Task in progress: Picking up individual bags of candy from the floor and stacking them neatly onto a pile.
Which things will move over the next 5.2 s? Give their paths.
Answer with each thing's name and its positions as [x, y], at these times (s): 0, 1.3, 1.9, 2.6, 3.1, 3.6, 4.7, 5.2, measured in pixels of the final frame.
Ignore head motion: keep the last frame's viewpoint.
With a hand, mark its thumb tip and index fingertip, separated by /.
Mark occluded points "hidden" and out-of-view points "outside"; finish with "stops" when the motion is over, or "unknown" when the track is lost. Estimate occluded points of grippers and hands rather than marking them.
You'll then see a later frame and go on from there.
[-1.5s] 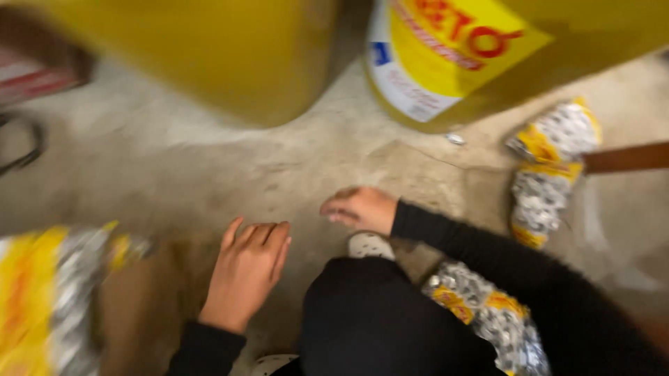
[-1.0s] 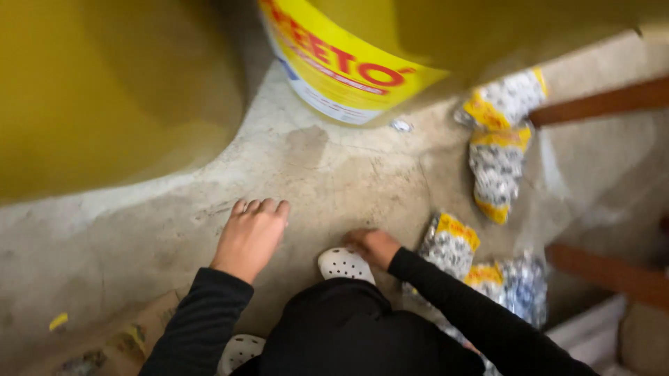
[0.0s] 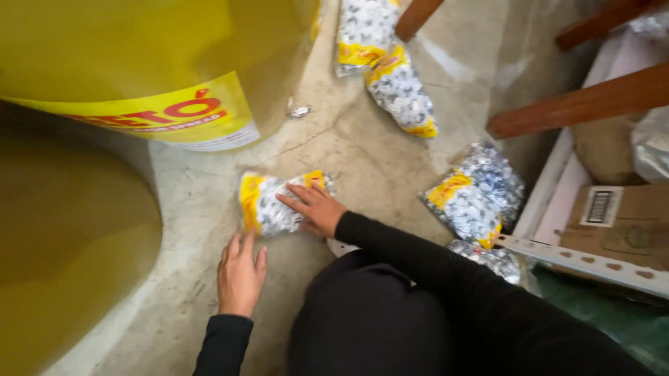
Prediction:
yellow-edged bag of silver candies: [284, 203] [264, 228] [271, 234] [283, 233] [121, 363] outside outside outside
left hand: [263, 249]/[252, 231] [234, 243]/[234, 235] [237, 299]/[223, 293] [268, 273]/[260, 262] outside outside outside [242, 312]/[222, 299]
right hand: [306, 223]/[280, 195] [292, 219]/[290, 205] [296, 207]/[295, 189] [280, 229]/[284, 237] outside outside outside [303, 253]/[295, 243]

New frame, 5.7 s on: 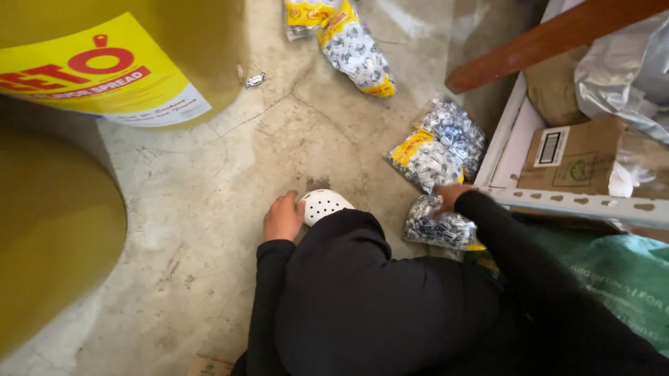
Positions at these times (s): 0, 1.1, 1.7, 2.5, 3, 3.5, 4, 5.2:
yellow-edged bag of silver candies: [439, 221] [273, 192] [289, 207] [262, 221] [267, 225] [237, 237] [252, 238] [264, 240]
left hand: [302, 202]/[295, 192] [270, 219]/[238, 216] [254, 212]/[242, 207] [275, 236]/[271, 237] [282, 245]/[280, 240] [210, 273]/[225, 239] [216, 278]/[206, 287] [206, 271]/[214, 269]
right hand: [433, 219]/[436, 188] [315, 184]/[313, 162] [299, 174]/[295, 172] [282, 231]/[289, 199] [291, 233]/[280, 215] [297, 243]/[265, 255] [296, 222]/[283, 209] [294, 224]/[288, 200]

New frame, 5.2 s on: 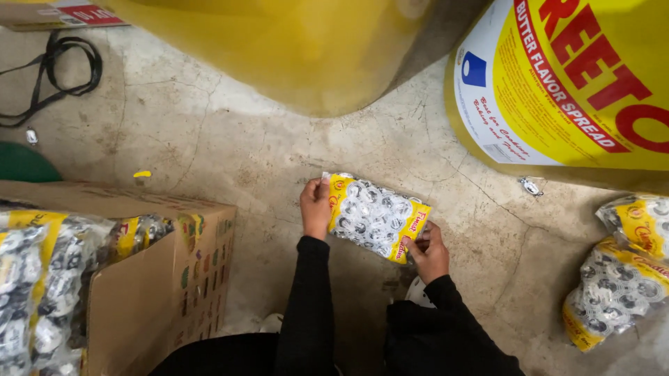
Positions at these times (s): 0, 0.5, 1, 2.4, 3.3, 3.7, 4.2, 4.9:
yellow-edged bag of silver candies: [376, 218] [375, 224] [400, 215] [6, 297] hidden hidden hidden hidden
yellow-edged bag of silver candies: outside outside outside outside outside [495, 370] [490, 293] [451, 221]
left hand: [326, 180]/[327, 184] [350, 220]/[343, 210] [367, 225]/[349, 201] outside [401, 207]/[410, 183] [437, 233]/[436, 222] [425, 239]/[423, 230] [392, 223]/[388, 217]
right hand: [405, 240]/[423, 223] [406, 243]/[415, 233] [437, 216]/[412, 210] outside [520, 267]/[510, 233] [480, 333]/[508, 322] [445, 284]/[451, 257] [489, 259]/[485, 253]

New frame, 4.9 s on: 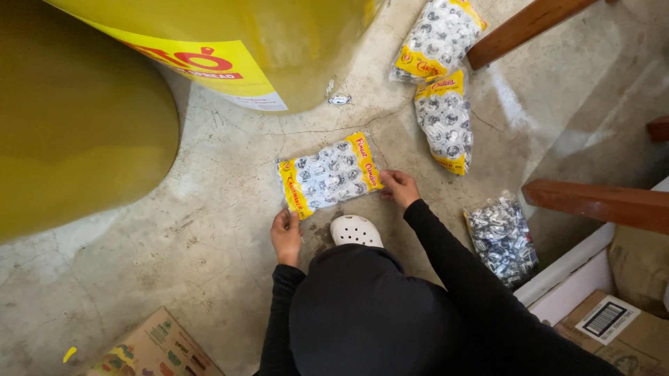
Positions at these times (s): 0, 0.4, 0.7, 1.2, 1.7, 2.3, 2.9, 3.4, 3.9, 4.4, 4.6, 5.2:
yellow-edged bag of silver candies: [329, 174] [330, 175] [334, 175] [332, 173] [328, 174] [272, 196] [264, 206] [253, 214] [261, 217] [201, 257] [199, 275] outside
left hand: [294, 212]/[291, 210] [295, 216]/[293, 214] [293, 220]/[294, 220] [294, 220]/[295, 221] [288, 220]/[276, 210] [298, 202]/[276, 192] [233, 219]/[240, 203] [200, 245]/[219, 222] [253, 234]/[253, 231] [152, 295]/[178, 246] [187, 275]/[196, 244] outside
right hand: [384, 176]/[381, 174] [382, 177]/[382, 172] [384, 174]/[383, 171] [385, 167]/[375, 162] [356, 169]/[357, 160] [297, 216]/[278, 196] [307, 201]/[299, 180] [337, 193]/[300, 197] [294, 194]/[298, 189] [287, 155]/[262, 163] [262, 166]/[250, 157] outside

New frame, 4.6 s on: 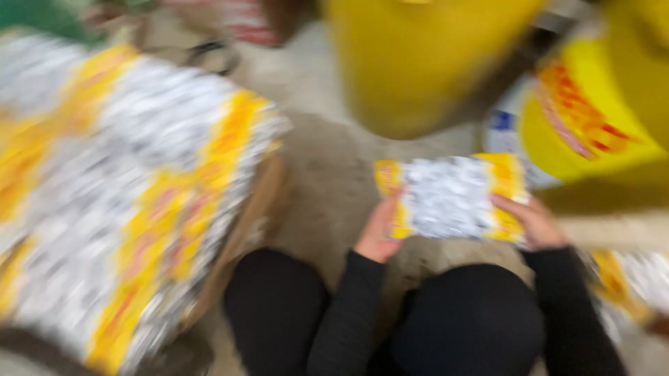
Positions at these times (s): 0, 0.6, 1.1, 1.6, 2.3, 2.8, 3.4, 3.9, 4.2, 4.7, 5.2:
yellow-edged bag of silver candies: [450, 197] [140, 363] outside [6, 296] outside hidden hidden hidden hidden hidden hidden
yellow-edged bag of silver candies: [607, 335] [607, 335] [607, 335] [607, 335] [607, 335] [607, 335] [607, 335] [527, 309] [473, 276] [450, 268] [460, 268]
left hand: [398, 194]/[415, 188] [113, 333]/[121, 303] outside [9, 235]/outside [5, 293]/outside [348, 237]/[341, 215] [457, 285]/[457, 280] [462, 284]/[456, 279] [452, 266]/[451, 259] [412, 243]/[410, 241] [409, 239]/[409, 241]
right hand: [496, 199]/[487, 189] [275, 316]/[260, 307] [125, 309]/[126, 315] [149, 299]/[145, 305] [286, 255]/[277, 255] [484, 221]/[478, 220] [578, 351]/[621, 375] [507, 321]/[513, 314] [465, 297]/[458, 292] [499, 275]/[497, 272] [513, 275]/[513, 271]

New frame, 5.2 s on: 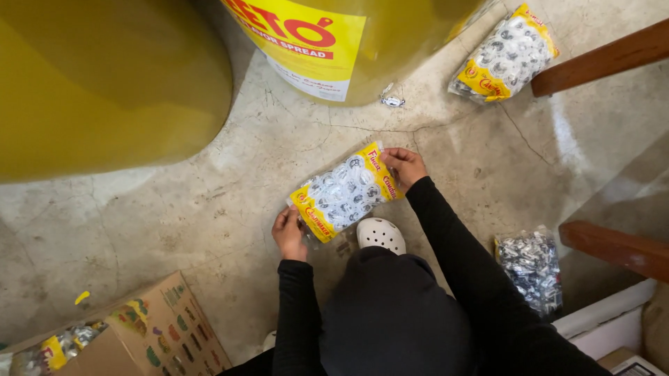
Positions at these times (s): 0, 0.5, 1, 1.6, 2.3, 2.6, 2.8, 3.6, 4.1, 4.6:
yellow-edged bag of silver candies: [345, 193] [321, 167] [324, 190] [307, 191] [306, 194] [305, 194] [288, 189] outside outside outside
left hand: [293, 207]/[295, 207] [259, 204]/[262, 201] [286, 228]/[284, 227] [349, 208]/[314, 189] [265, 221]/[269, 197] [245, 229]/[258, 198] [186, 278]/[215, 218] outside outside outside
right hand: [384, 157]/[382, 153] [385, 145]/[380, 142] [382, 172]/[378, 174] [343, 198]/[340, 198] [346, 208]/[340, 189] [348, 204]/[340, 182] [345, 183]/[335, 170] outside outside outside

